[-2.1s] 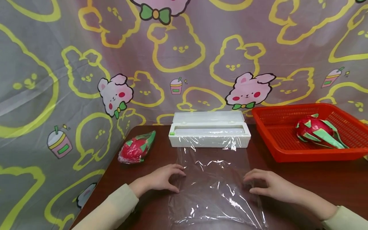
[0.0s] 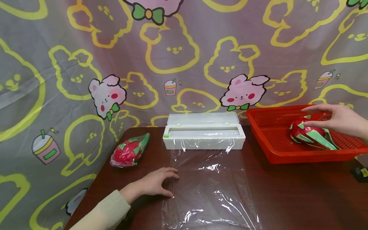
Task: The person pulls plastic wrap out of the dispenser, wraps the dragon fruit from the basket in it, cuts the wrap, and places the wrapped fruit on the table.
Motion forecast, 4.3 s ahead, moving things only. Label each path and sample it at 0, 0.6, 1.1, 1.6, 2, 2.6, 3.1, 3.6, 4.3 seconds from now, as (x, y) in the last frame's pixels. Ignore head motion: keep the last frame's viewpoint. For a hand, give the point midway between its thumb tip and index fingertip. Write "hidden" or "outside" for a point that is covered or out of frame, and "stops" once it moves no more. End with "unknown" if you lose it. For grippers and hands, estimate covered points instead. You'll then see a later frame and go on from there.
red and green dragon fruit: (309, 132) (309, 132) (309, 132) (305, 131) (304, 131) (295, 131) (294, 131) stops
right hand: (305, 119) (307, 117) (304, 119) (306, 125) (304, 128) (297, 124) (299, 126) (297, 130) (294, 131)

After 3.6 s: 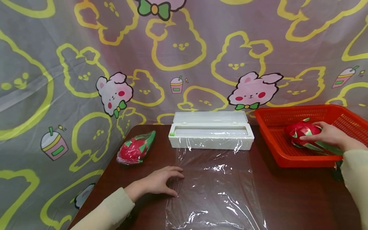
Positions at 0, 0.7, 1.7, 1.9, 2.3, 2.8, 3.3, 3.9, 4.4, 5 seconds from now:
red and green dragon fruit: (305, 135) (305, 134) (309, 111) (306, 107) (293, 106) (265, 112) (246, 128) (228, 144) (218, 158) (212, 167)
right hand: (311, 132) (309, 133) (312, 111) (309, 108) (295, 106) (270, 114) (250, 129) (232, 145) (219, 158) (212, 166)

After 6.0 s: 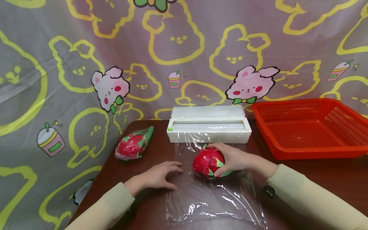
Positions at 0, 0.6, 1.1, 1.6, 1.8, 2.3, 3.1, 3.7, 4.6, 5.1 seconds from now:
clear plastic wrap sheet: (213, 183) (213, 183) (213, 183) (213, 183) (213, 183) (213, 183) (213, 183) (213, 180) (213, 171) (213, 165)
left hand: (180, 181) (179, 181) (177, 179) (177, 189) (179, 199) (179, 218) (174, 219) (172, 209) (172, 189) (175, 173)
right hand: (210, 161) (213, 158) (222, 156) (239, 168) (245, 179) (255, 213) (260, 224) (262, 210) (260, 182) (255, 165)

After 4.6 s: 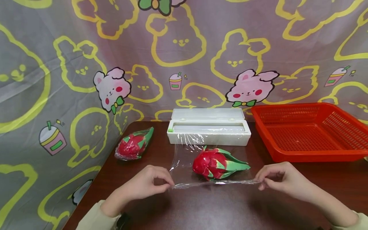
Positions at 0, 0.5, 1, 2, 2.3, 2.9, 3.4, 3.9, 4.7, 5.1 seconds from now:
clear plastic wrap sheet: (213, 171) (213, 166) (212, 163) stops
left hand: (172, 189) (176, 173) (177, 163) (189, 153) (197, 145) (205, 145) (206, 144) (206, 147) (200, 154) (203, 164)
right hand: (260, 183) (254, 167) (248, 155) (227, 145) (223, 146) (221, 148) (221, 150) (220, 151) (229, 153) (225, 164)

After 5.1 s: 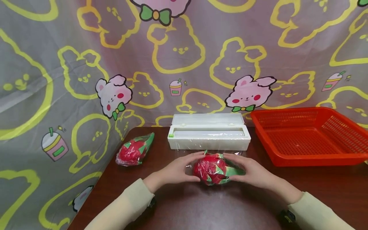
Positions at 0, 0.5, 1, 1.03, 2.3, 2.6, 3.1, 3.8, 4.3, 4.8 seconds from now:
red and green dragon fruit: (215, 170) (215, 169) (212, 165) (212, 165) (213, 158) stops
clear plastic wrap sheet: (213, 166) (213, 165) (211, 162) (211, 162) (211, 156) (212, 157) (211, 157) (209, 156) (212, 156) (214, 156)
left hand: (203, 168) (204, 168) (203, 164) (203, 163) (203, 152) (204, 152) (201, 151) (179, 167) (188, 153) (198, 150)
right hand: (225, 167) (225, 170) (221, 164) (221, 164) (219, 149) (212, 151) stops

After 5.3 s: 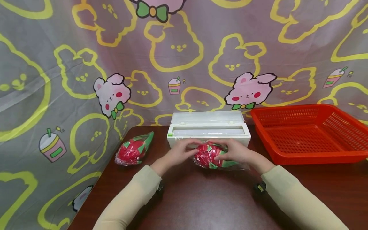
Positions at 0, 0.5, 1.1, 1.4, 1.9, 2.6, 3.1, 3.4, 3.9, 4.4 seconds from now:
left hand: (201, 148) (208, 153) stops
right hand: (210, 150) (210, 150) (230, 147) (242, 162) (244, 165) (245, 158) (241, 154) (239, 155) (237, 156) (235, 156)

